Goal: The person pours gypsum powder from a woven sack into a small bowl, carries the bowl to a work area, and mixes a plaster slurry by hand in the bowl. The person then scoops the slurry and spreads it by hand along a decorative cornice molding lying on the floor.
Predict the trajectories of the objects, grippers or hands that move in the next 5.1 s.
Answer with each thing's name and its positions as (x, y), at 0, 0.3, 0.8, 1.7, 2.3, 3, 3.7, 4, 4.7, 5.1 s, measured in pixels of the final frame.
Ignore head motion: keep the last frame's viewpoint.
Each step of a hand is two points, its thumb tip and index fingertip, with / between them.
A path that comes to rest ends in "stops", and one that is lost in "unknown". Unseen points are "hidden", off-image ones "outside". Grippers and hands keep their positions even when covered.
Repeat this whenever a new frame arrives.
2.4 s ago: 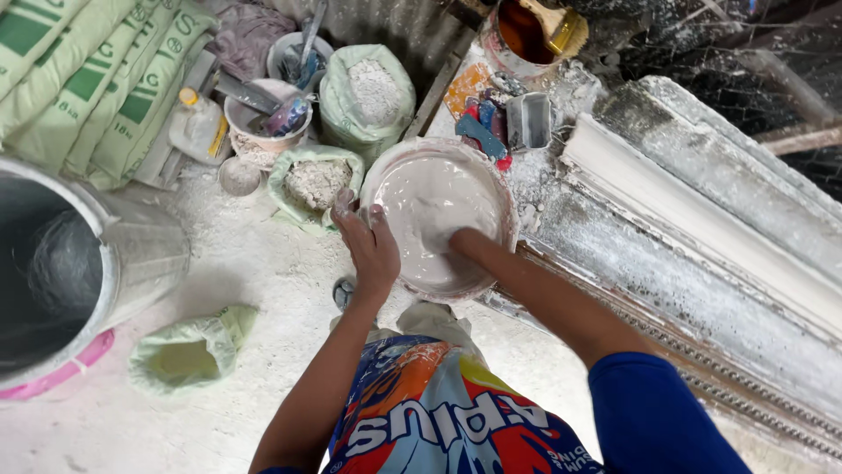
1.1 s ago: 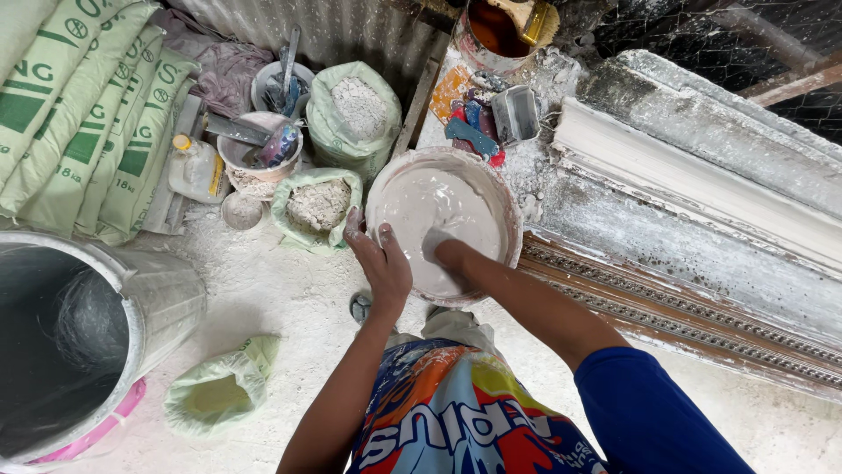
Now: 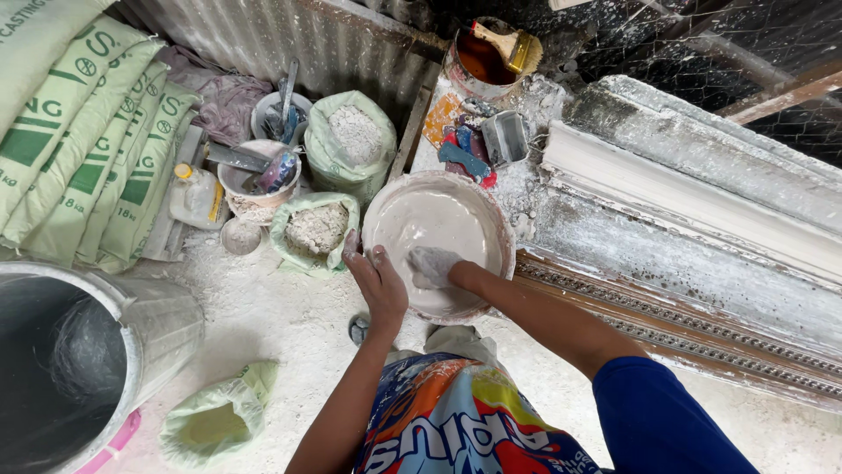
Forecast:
right hand: (414, 271)/(413, 266) (407, 272)/(409, 265) (424, 255)/(427, 251) (421, 265)/(425, 258) (436, 264)/(433, 258) (406, 280)/(404, 274) (427, 292)/(414, 272) (420, 280)/(409, 260) (407, 281)/(400, 265) (431, 266)/(423, 246)

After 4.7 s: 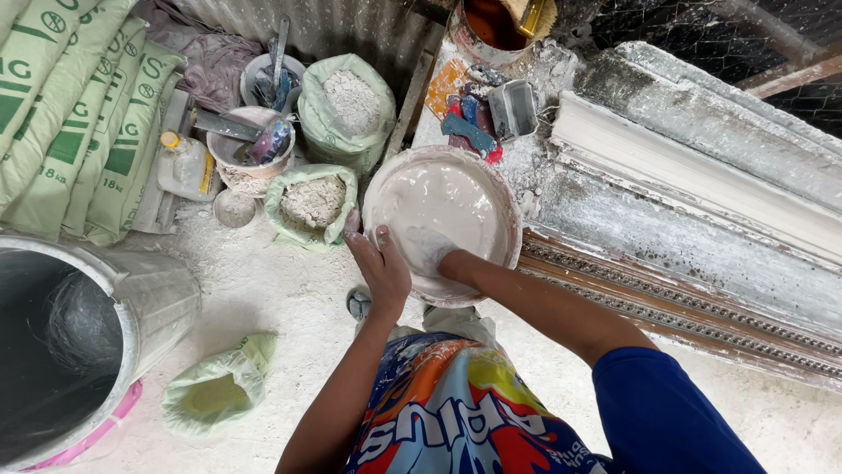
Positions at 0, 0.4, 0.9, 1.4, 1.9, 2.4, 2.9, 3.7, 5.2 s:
right hand: (406, 259)/(400, 243) (431, 243)/(423, 223) (425, 254)/(424, 241) (413, 255)/(416, 251) (420, 221)/(424, 215) (416, 261)/(416, 257) (444, 252)/(430, 232) (422, 239)/(427, 235) (434, 244)/(432, 235)

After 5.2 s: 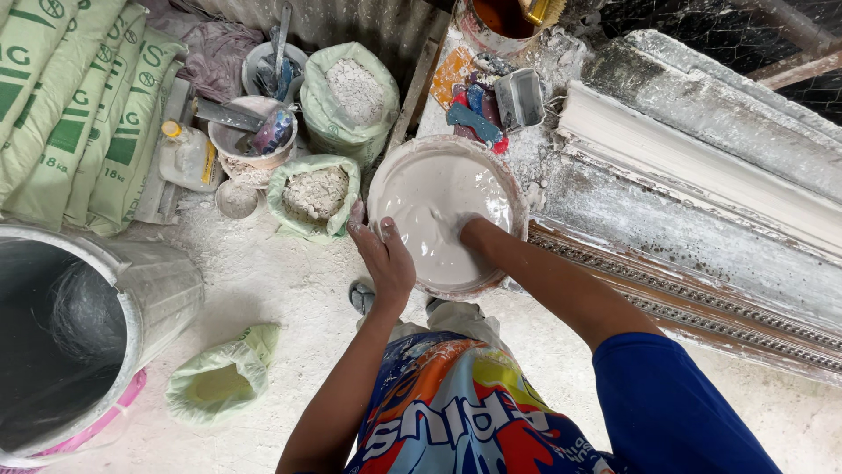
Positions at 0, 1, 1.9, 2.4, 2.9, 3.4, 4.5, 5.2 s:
round plastic mixing basin: (447, 215) (448, 211) (421, 216) (395, 207) stops
rectangular metal scoop: (520, 99) (520, 99) (520, 99) (467, 92) (461, 99) (385, 202) (388, 191) (543, 210)
left hand: (386, 219)/(361, 203) (387, 215)/(362, 200) (502, 221)/(482, 188) (476, 111)/(459, 115) (461, 134)/(433, 115) (410, 230)/(398, 201) (379, 217)/(372, 194) (521, 215)/(524, 200)
right hand: (438, 237)/(435, 228) (446, 200)/(447, 209) (500, 205)/(493, 203) (623, 268)/(611, 276) (594, 237)/(585, 243) (553, 245)/(545, 253) (598, 241)/(590, 248) (668, 322)/(660, 322)

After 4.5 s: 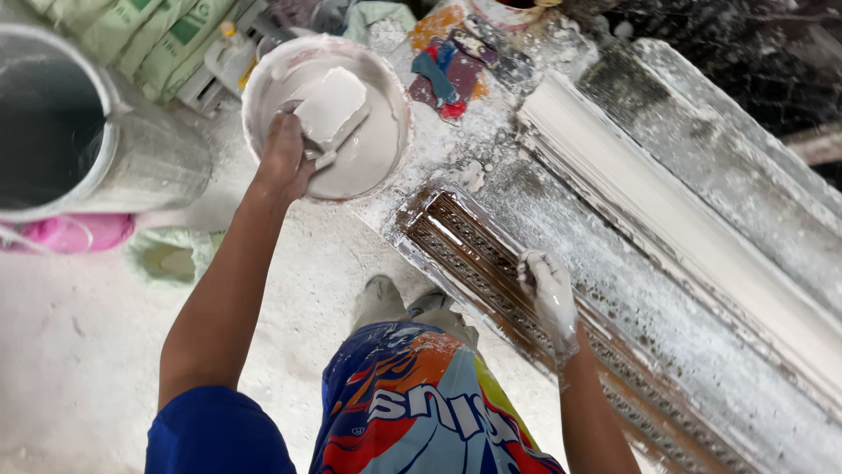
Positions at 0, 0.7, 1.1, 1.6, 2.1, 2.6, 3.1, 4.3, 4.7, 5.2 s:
rectangular metal scoop: (330, 109) (466, 184) (458, 206) (435, 199) (463, 218) (538, 273) (632, 352) outside outside outside
left hand: (299, 119)/(307, 100) (424, 166)/(443, 158) (428, 201)/(442, 187) (410, 200)/(418, 179) (439, 217)/(453, 195) (519, 265)/(539, 248) (615, 344)/(645, 333) outside outside outside
right hand: (534, 256)/(523, 261) (571, 374)/(562, 370) (576, 436)/(567, 431) (567, 414)/(558, 409) (574, 431)/(565, 425) outside outside outside outside outside

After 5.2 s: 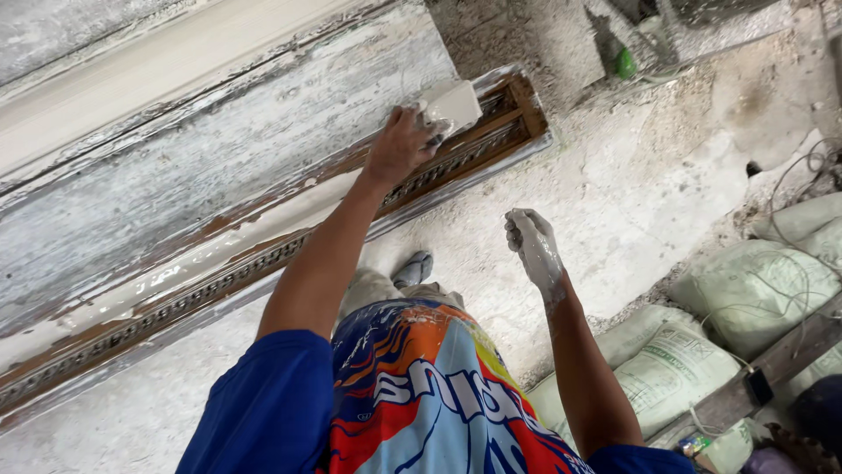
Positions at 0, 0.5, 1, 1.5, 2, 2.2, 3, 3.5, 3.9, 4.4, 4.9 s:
rectangular metal scoop: (450, 108) (466, 100) (94, 317) outside outside outside outside outside outside outside outside
left hand: (439, 149)/(447, 120) (453, 149)/(453, 118) (134, 330)/(94, 325) outside outside outside outside outside outside outside outside
right hand: (517, 212)/(509, 217) (507, 187)/(499, 193) (293, 230)/(292, 238) (7, 375)/(18, 377) outside outside outside outside outside outside outside

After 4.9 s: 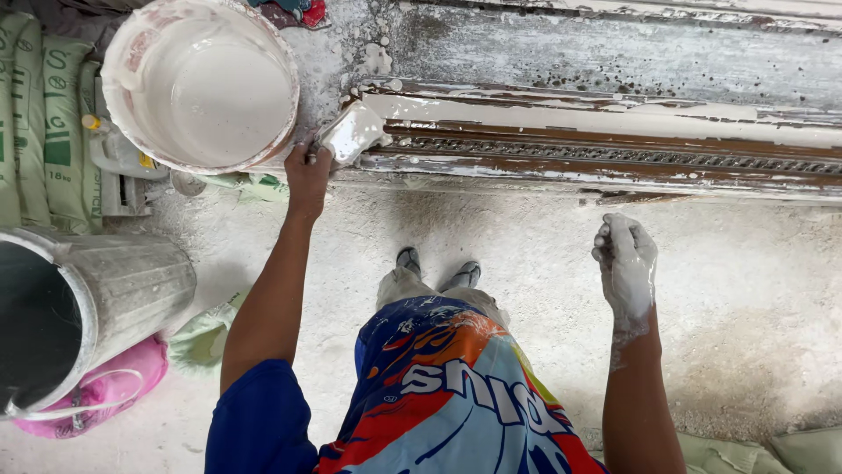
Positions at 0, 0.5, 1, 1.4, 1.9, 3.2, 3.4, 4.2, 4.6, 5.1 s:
rectangular metal scoop: (353, 132) (412, 126) (529, 130) (634, 140) (805, 149) outside outside outside outside (795, 139)
left hand: (329, 143)/(322, 122) (388, 136)/(386, 106) (507, 134)/(513, 103) (615, 139)/(622, 111) (787, 152)/(797, 125) outside outside outside outside (820, 152)/(811, 128)
right hand: (617, 219)/(607, 220) (606, 245)/(596, 244) (668, 300)/(657, 297) (723, 332)/(711, 327) outside outside outside outside outside outside

